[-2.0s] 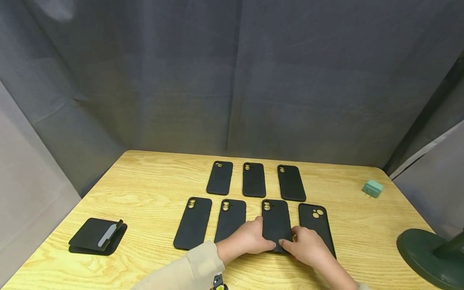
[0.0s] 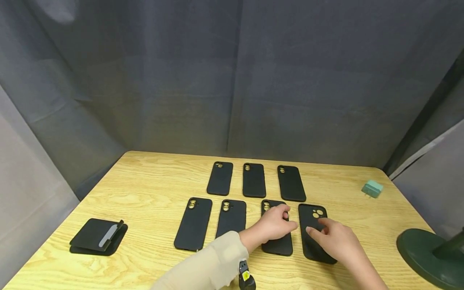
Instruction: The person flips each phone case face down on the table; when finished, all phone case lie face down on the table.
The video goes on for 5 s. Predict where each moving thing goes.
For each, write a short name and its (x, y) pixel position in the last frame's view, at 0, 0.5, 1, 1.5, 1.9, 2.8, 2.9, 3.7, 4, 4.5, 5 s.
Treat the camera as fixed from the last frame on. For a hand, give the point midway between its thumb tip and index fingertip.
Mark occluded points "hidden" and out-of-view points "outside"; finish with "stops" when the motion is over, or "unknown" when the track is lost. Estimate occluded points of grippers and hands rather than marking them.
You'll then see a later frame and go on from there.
left hand: (299, 214) (302, 214) (304, 222) (305, 222) (306, 218) (311, 211) (313, 210) (319, 208) (321, 208) (321, 207) (315, 212)
right hand: (317, 222) (330, 226) (332, 232) (333, 234) (333, 234) (325, 232) (324, 232) (329, 223) (327, 223) (323, 226) (331, 226)

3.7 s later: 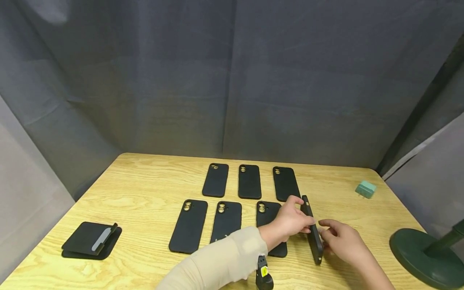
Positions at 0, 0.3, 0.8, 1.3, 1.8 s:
black phone case: (312, 230) (313, 230) (313, 230) (315, 227) (318, 215)

